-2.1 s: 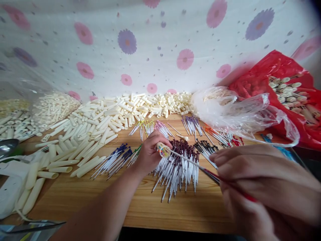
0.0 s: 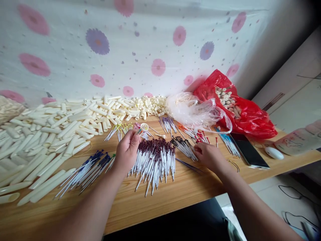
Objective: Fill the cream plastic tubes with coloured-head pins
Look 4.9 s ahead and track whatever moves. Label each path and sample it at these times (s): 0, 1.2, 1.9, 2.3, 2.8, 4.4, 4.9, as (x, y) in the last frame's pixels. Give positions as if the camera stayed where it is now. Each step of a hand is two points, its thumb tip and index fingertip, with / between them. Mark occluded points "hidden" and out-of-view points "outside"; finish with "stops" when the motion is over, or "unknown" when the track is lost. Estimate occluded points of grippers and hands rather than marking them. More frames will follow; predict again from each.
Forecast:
cream slotted pen tube: (141, 131) (117, 133) (135, 140) (141, 144) (145, 147) (137, 126) (141, 128)
black-headed pin: hidden (142, 150) (150, 144) (166, 147) (151, 143) hidden hidden
left hand: (138, 134)/(141, 138) (138, 135)/(138, 137) (149, 142)/(147, 146) (150, 141)/(148, 145) (151, 143)/(148, 147) (133, 132)/(139, 136) (135, 133)/(139, 138)
right hand: (196, 150)/(196, 153) (144, 146)/(144, 141) (162, 137)/(160, 139) (175, 155)/(169, 153) (156, 149)/(150, 148) (200, 168)/(193, 172) (176, 151)/(177, 154)

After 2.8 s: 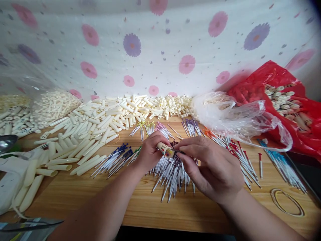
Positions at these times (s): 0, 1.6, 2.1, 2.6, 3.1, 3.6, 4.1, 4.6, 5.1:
cream slotted pen tube: (166, 149) (160, 126) (164, 129) (163, 131) (160, 137) (158, 138) (161, 147) (164, 148) (169, 143)
dark-headed pin: hidden hidden hidden (190, 154) (172, 140) (173, 144) (193, 160) (179, 153) hidden
left hand: (173, 147)/(169, 150) (155, 132)/(160, 136) (158, 133)/(161, 138) (161, 135)/(165, 142) (172, 148)/(170, 152) (174, 147)/(172, 152) (171, 143)/(169, 146) (172, 145)/(171, 147) (168, 150)/(172, 137)
right hand: (180, 157)/(174, 155) (243, 199)/(227, 197) (200, 159)/(200, 163) (197, 145)/(191, 149) (178, 141)/(174, 139) (175, 146)/(175, 146) (209, 184)/(209, 178) (190, 162)/(185, 164) (183, 146)/(180, 147)

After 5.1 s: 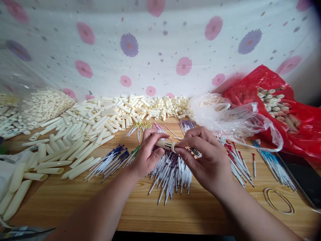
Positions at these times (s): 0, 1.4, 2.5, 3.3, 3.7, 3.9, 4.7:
cream slotted pen tube: (166, 145) (163, 140) (167, 141) (168, 143) (184, 185) (183, 178) (171, 164)
left hand: (165, 151)/(169, 138) (161, 145)/(159, 135) (166, 146)/(163, 138) (166, 150)/(165, 145) (187, 218)/(172, 191) (186, 198)/(169, 186) (176, 169)/(165, 172)
right hand: (179, 147)/(177, 148) (178, 146)/(173, 143) (181, 143)/(180, 144) (195, 132)/(189, 131) (141, 146)/(140, 149) (141, 144)/(142, 147) (147, 139)/(147, 141)

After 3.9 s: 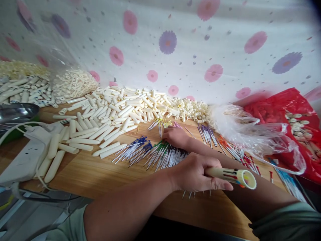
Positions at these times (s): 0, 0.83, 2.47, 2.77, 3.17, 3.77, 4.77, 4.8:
cream slotted pen tube: (231, 176) (214, 162) (198, 148) (200, 150) (201, 152) (205, 146) (220, 149) (225, 154)
green-headed pin: hidden (163, 137) hidden (255, 162) (258, 162) hidden hidden hidden
left hand: (237, 195)/(213, 181) (220, 168)/(206, 168) (211, 150)/(204, 154) (212, 150)/(205, 154) (208, 150)/(203, 154) (214, 154)/(206, 146) (216, 152)/(207, 158) (219, 156)/(210, 161)
right hand: (164, 138)/(164, 141) (173, 134)/(172, 136) unknown

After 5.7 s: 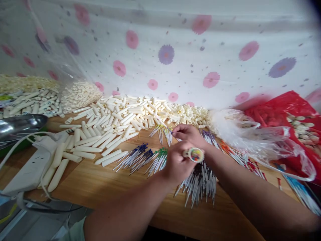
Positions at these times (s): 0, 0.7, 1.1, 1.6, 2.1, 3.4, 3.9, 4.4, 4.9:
cream slotted pen tube: (193, 155) (180, 132) (195, 150) (196, 152) (196, 149) (198, 142) (197, 143) (202, 146) (199, 147)
purple-headed pin: hidden (202, 148) (283, 159) (248, 166) (244, 162) hidden hidden hidden hidden
left hand: (201, 151)/(195, 158) (201, 139)/(193, 140) (206, 149)/(198, 153) (204, 150)/(201, 153) (200, 148)/(200, 148) (203, 147)/(193, 138) (199, 145)/(191, 139) (203, 148)/(197, 149) (199, 147)/(196, 153)
right hand: (172, 136)/(172, 137) (206, 158)/(203, 153) (283, 167)/(294, 162) (257, 179)/(261, 180) (248, 174)/(257, 172) (222, 154)/(217, 147) (217, 148)/(211, 150) (237, 156)/(231, 151) (235, 156)/(233, 145)

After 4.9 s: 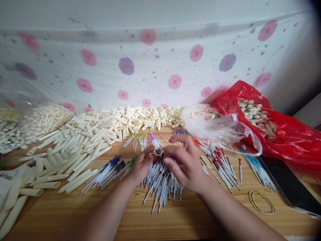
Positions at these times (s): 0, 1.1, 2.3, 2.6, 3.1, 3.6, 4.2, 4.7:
cream slotted pen tube: (157, 152) (157, 157) (161, 162) (162, 162) (162, 157) (163, 156) (168, 159) (166, 160)
cream end cap with stem: hidden (175, 159) (177, 163) (173, 167) (168, 155) (167, 154) (172, 152) (171, 146)
left hand: (153, 153)/(158, 157) (155, 160)/(158, 161) (158, 164)/(161, 166) (158, 165)/(162, 166) (158, 159)/(161, 166) (160, 158)/(162, 162) (166, 160)/(166, 172) (166, 157)/(169, 168)
right hand: (170, 158)/(166, 148) (180, 168)/(177, 153) (177, 172)/(179, 163) (170, 174)/(170, 165) (173, 160)/(167, 153) (171, 159)/(167, 153) (175, 150)/(174, 153) (169, 152)/(167, 144)

